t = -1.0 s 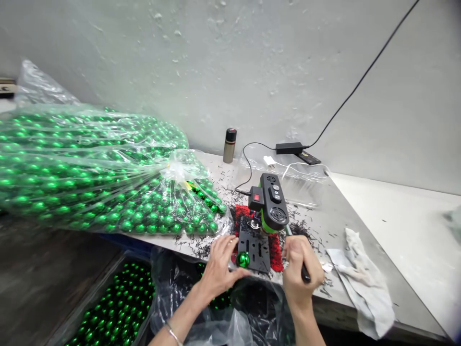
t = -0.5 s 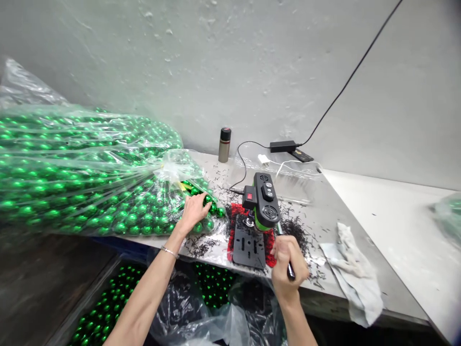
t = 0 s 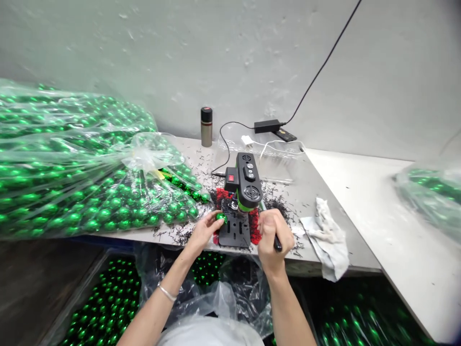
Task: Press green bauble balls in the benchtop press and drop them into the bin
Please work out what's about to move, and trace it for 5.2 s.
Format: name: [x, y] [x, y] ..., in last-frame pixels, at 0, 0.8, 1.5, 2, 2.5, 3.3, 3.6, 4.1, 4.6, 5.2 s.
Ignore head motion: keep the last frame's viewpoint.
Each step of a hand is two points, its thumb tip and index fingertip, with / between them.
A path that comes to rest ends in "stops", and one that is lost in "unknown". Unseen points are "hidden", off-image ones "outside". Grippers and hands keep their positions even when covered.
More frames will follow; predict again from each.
green bauble ball: [221, 219] [235, 220] [239, 221] [237, 221] [235, 220] [209, 275] hidden hidden hidden hidden
green bauble ball: [205, 198] [205, 198] [205, 198] [205, 198] [205, 198] [205, 198] [210, 196] [224, 218] [237, 223] [237, 224]
press lever with black grip: [273, 233] [271, 236] [272, 238] [261, 243] [260, 244] [272, 234] [270, 234] [276, 227] [273, 234] [261, 244]
left hand: [224, 219]/[223, 212] [234, 226]/[236, 216] [238, 227]/[237, 218] [238, 227]/[237, 218] [238, 228]/[237, 218] [203, 204]/[206, 197] [208, 200]/[208, 195] [227, 216]/[225, 211] [238, 227]/[237, 217] [239, 228]/[238, 218]
right hand: [267, 218]/[260, 234] [265, 221]/[258, 236] [265, 223]/[259, 239] [258, 237]/[250, 244] [258, 239]/[250, 244] [266, 219]/[259, 236] [266, 220]/[257, 234] [272, 208]/[263, 228] [268, 218]/[260, 233] [258, 239]/[250, 245]

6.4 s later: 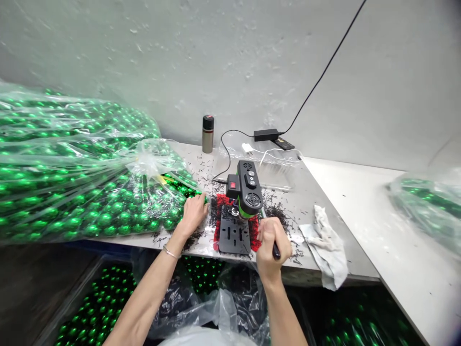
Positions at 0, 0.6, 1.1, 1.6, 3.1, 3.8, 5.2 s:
green bauble ball: [205, 199] [225, 223] [236, 229] [237, 229] hidden hidden hidden
press lever with black grip: [272, 240] [272, 241] [271, 244] [261, 250] [269, 244] [276, 237] [260, 248]
left hand: [208, 202]/[209, 198] [229, 224]/[226, 216] [237, 231]/[236, 223] [238, 232]/[236, 224] [205, 195]/[201, 196] [233, 228]/[232, 218] [239, 233]/[237, 223]
right hand: [267, 225]/[260, 241] [267, 226]/[260, 244] [265, 229]/[258, 244] [259, 244]/[250, 251] [265, 230]/[256, 243] [270, 219]/[263, 236] [258, 242]/[251, 251]

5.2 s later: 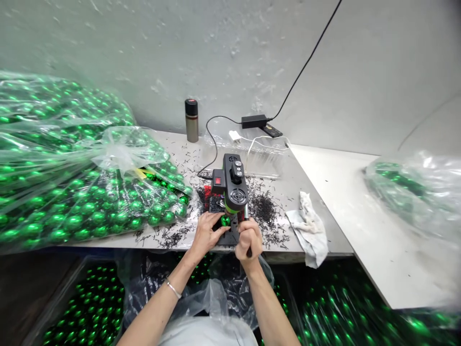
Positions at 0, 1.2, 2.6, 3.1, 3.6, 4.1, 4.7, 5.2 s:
green bauble ball: hidden [195, 207] [223, 221] [225, 222] [225, 222] [225, 220] hidden hidden
press lever with black grip: [248, 239] [257, 236] [264, 231] [250, 240] [249, 240] [252, 241] [258, 235] [256, 236]
left hand: [228, 224]/[226, 215] [193, 205]/[197, 196] [224, 224]/[223, 214] [226, 224]/[225, 214] [225, 225]/[224, 215] [226, 223]/[225, 214] [187, 207]/[188, 201] [196, 202]/[197, 194]
right hand: [246, 234]/[239, 243] [253, 222]/[244, 236] [258, 213]/[251, 233] [247, 234]/[239, 242] [247, 237]/[239, 243] [250, 230]/[242, 239] [253, 221]/[245, 235] [252, 223]/[244, 238]

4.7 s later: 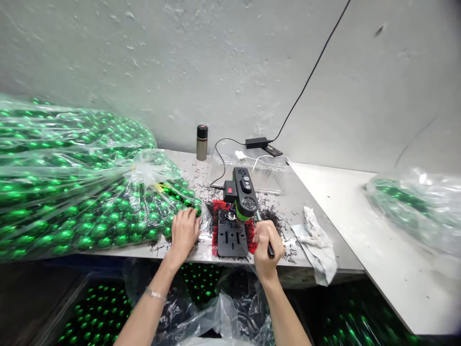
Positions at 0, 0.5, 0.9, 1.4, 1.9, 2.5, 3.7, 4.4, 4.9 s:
green bauble ball: [197, 210] [205, 210] [219, 230] [230, 234] [234, 234] [234, 235] hidden hidden hidden
green bauble ball: hidden hidden [198, 208] [198, 208] [198, 208] [198, 208] [201, 207] [229, 232] [234, 233]
press lever with black grip: [267, 241] [266, 242] [266, 243] [266, 245] [263, 248] [253, 251] [266, 245] [272, 238] [264, 247]
left hand: [199, 218]/[199, 213] [208, 213]/[207, 207] [224, 230]/[222, 226] [232, 236]/[233, 228] [234, 237]/[233, 229] [235, 237]/[233, 229] [206, 210]/[205, 202] [231, 234]/[229, 225] [236, 236]/[233, 228]
right hand: [262, 228]/[256, 243] [262, 231]/[255, 245] [261, 231]/[254, 243] [259, 233]/[253, 245] [257, 240]/[251, 248] [251, 246]/[245, 253] [261, 232]/[256, 247] [265, 223]/[260, 240] [260, 237]/[254, 250]

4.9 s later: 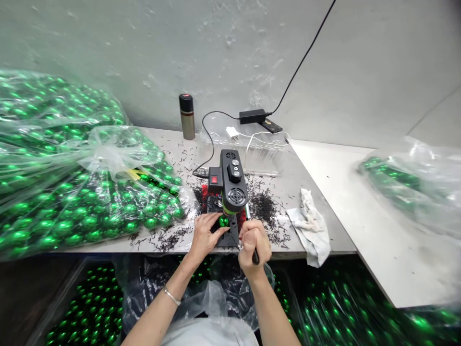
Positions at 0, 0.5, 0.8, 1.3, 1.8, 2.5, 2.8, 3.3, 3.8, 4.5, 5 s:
green bauble ball: [224, 221] [225, 222] [224, 221] [215, 247] [204, 268] hidden hidden hidden hidden hidden hidden
green bauble ball: hidden hidden hidden hidden hidden hidden hidden [181, 200] [216, 219] [225, 221] [224, 221]
press lever with black grip: [254, 244] [249, 245] [242, 245] [260, 240] [256, 241] [256, 240] [255, 241] [257, 241] [262, 236] [254, 243] [249, 244]
left hand: [226, 224]/[223, 215] [227, 225]/[224, 215] [227, 225]/[224, 216] [216, 252]/[216, 237] [200, 276]/[204, 273] [176, 216]/[182, 206] [179, 192]/[179, 192] [184, 199]/[188, 190] [219, 222]/[217, 214] [226, 223]/[224, 215] [225, 223]/[225, 216]
right hand: [249, 233]/[242, 247] [247, 240]/[238, 247] [241, 239]/[235, 245] [255, 222]/[246, 237] [254, 225]/[244, 238] [253, 227]/[244, 240] [252, 227]/[242, 240] [253, 226]/[242, 239] [254, 218]/[248, 235] [249, 231]/[241, 243] [245, 236]/[238, 246]

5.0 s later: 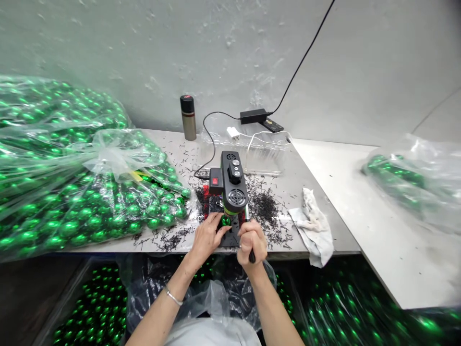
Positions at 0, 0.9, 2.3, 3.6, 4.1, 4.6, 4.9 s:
green bauble ball: hidden hidden [187, 207] [225, 221] stops
press lever with black grip: [251, 244] [245, 245] [259, 237] [259, 241] [250, 243] [247, 243] [257, 242]
left hand: [226, 223]/[226, 216] [227, 224]/[226, 216] [188, 206]/[188, 199] [227, 225]/[226, 214] stops
right hand: [247, 236]/[239, 245] [241, 239]/[235, 245] [253, 221]/[247, 238] [253, 227]/[245, 242] [246, 237]/[240, 247] [245, 238]/[238, 245] [252, 229]/[246, 244]

